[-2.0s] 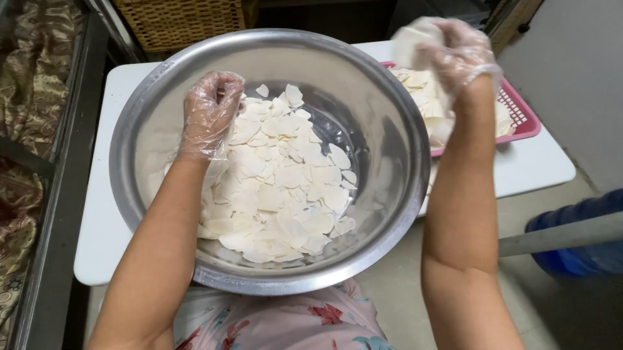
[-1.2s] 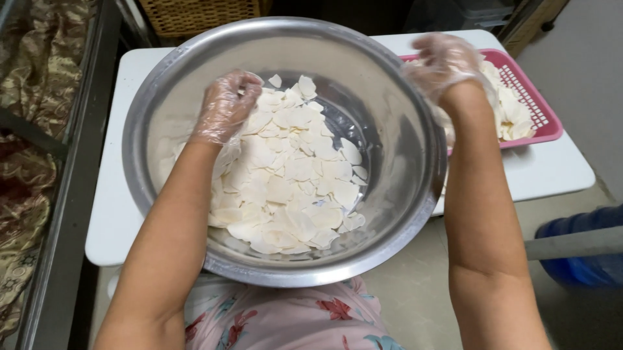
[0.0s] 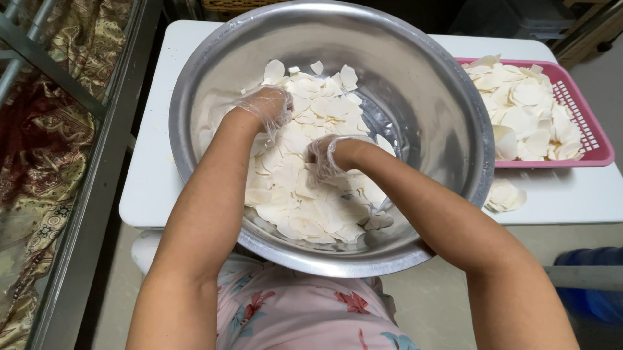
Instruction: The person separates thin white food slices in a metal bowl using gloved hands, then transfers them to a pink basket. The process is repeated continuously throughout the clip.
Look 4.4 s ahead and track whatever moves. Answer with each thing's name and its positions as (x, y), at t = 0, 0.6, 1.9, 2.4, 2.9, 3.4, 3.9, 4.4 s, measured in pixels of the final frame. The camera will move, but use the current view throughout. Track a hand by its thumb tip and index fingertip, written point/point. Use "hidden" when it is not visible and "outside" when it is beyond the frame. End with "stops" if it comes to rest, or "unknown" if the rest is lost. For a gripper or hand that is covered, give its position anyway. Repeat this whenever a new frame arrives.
handful of white slices: (313, 165) (323, 144) (346, 66) (345, 75) (357, 55) stops
left hand: (285, 111)/(285, 111) (299, 106)/(299, 106) (336, 68)/(328, 46) (334, 66)/(330, 63) (329, 74)/(327, 67) (335, 79)/(334, 76) (323, 71)/(329, 64) (344, 83)/(342, 87)
right hand: (317, 181)/(314, 168) (322, 151)/(318, 138) (353, 61)/(348, 55) (323, 85)/(334, 71) (351, 56)/(364, 44) (344, 65)/(354, 51) (360, 55)/(366, 50) (357, 59)/(362, 56)

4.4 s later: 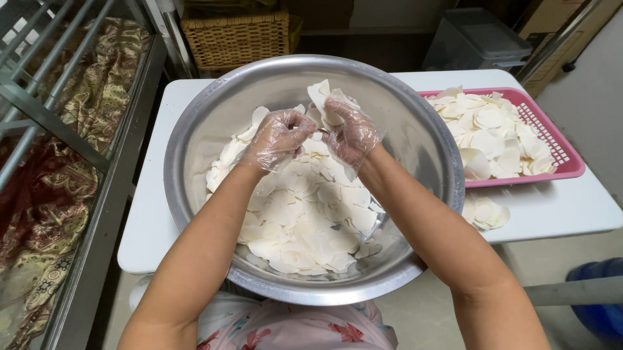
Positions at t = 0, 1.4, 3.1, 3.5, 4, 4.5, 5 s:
handful of white slices: (326, 102) (323, 99) (302, 127) (487, 51) hidden hidden hidden
left hand: (314, 124)/(314, 128) (141, 104)/(148, 109) (257, 95)/(264, 89) (135, 160)/(130, 155) (147, 153)/(145, 147) (261, 103)/(268, 103) (267, 160)/(268, 154)
right hand: (327, 102)/(334, 99) (321, 102)/(327, 95) (300, 132)/(298, 116) (510, 47)/(500, 34) (525, 119)/(539, 124) (333, 144)/(330, 130) (317, 199)/(303, 163)

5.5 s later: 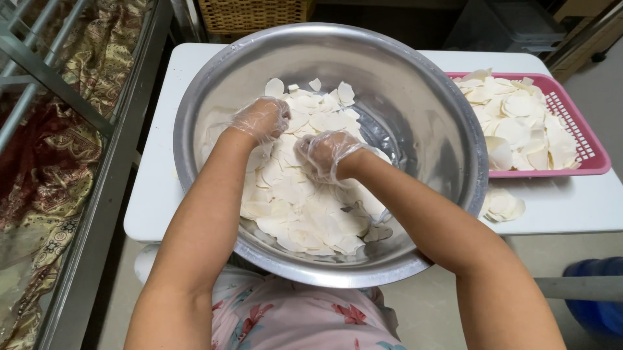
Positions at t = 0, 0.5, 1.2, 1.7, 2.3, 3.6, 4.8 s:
handful of white slices: hidden (301, 155) (316, 111) (313, 102) (321, 108) (328, 114) (338, 110)
left hand: (281, 132)/(286, 123) (286, 128)/(287, 121) (304, 119)/(301, 102) (312, 101)/(307, 97) (311, 98)/(315, 88) (311, 112)/(328, 93) (307, 88)/(315, 74)
right hand: (313, 177)/(303, 150) (314, 162)/(307, 155) (330, 112)/(323, 94) (320, 103)/(320, 91) (340, 87)/(309, 100) (330, 101)/(324, 96) (337, 96)/(336, 81)

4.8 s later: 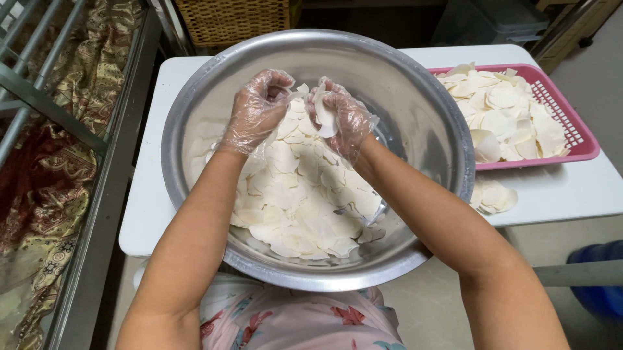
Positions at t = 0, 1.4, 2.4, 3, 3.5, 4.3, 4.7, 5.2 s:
handful of white slices: (322, 112) (307, 118) (306, 121) (315, 112) (321, 106) (561, 99) hidden hidden
left hand: (288, 92)/(295, 78) (285, 97)/(283, 102) (275, 102)/(284, 95) (120, 107)/(118, 98) (147, 162)/(161, 146) (315, 86)/(317, 92) (295, 100)/(301, 98) (291, 100)/(295, 98)
right hand: (320, 99)/(318, 83) (311, 92)/(297, 108) (299, 118)/(297, 103) (306, 98)/(304, 94) (316, 79)/(307, 90) (594, 72)/(587, 86) (576, 118)/(577, 109) (484, 190)/(487, 183)

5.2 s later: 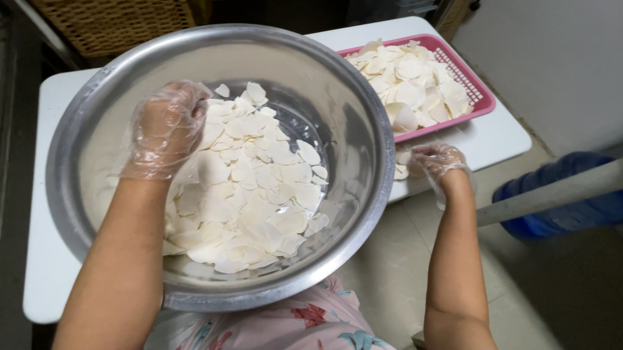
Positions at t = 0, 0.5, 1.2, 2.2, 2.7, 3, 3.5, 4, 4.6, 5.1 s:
handful of white slices: hidden hidden hidden (223, 103) (227, 92) (230, 94) (228, 91) (234, 96) stops
left hand: (200, 105)/(205, 102) (193, 123)/(195, 125) (216, 176)/(208, 166) (215, 108)/(212, 107) (191, 85)/(203, 74) (202, 102)/(205, 82) (205, 110)/(211, 82) (218, 107)/(214, 85) (216, 105)/(212, 84) (197, 115)/(197, 77)
right hand: (413, 159)/(414, 152) (293, 129)/(288, 111) (248, 181)/(243, 161) (231, 109)/(236, 100) (242, 79)/(241, 76) (247, 81)/(244, 77) (253, 84)/(249, 77) (252, 92)/(245, 85) (256, 83)/(250, 87) (264, 85)/(237, 86)

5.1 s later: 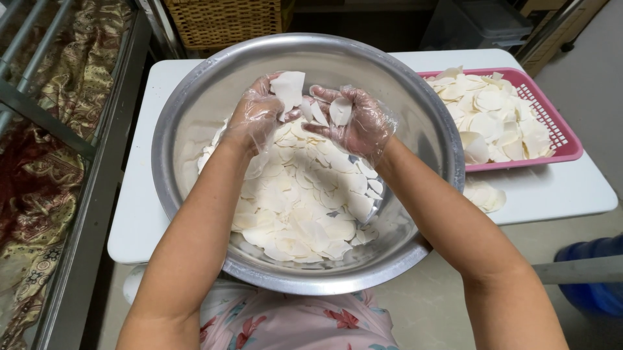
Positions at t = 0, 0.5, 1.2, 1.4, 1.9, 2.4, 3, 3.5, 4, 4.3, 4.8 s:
handful of white slices: (310, 101) (310, 107) (326, 112) (326, 111) (316, 105) (317, 97) (339, 90) (509, 91) hidden hidden hidden
left hand: (281, 112)/(287, 79) (289, 98)/(293, 78) (320, 111)/(329, 93) (326, 128)/(332, 113) (299, 88)/(300, 87) (135, 105)/(148, 99) (156, 91)/(161, 78) (217, 86)/(224, 84) (234, 80)/(231, 70) (249, 115)/(253, 91) (251, 132)/(258, 105)
right hand: (343, 95)/(317, 92) (335, 101)/(305, 93) (332, 98)/(317, 98) (332, 95)/(319, 101) (342, 87)/(312, 88) (352, 73)/(312, 70) (370, 56)/(337, 61) (527, 52)/(517, 70) (582, 32)/(557, 53) (397, 46)/(403, 36) (311, 148)/(316, 137)

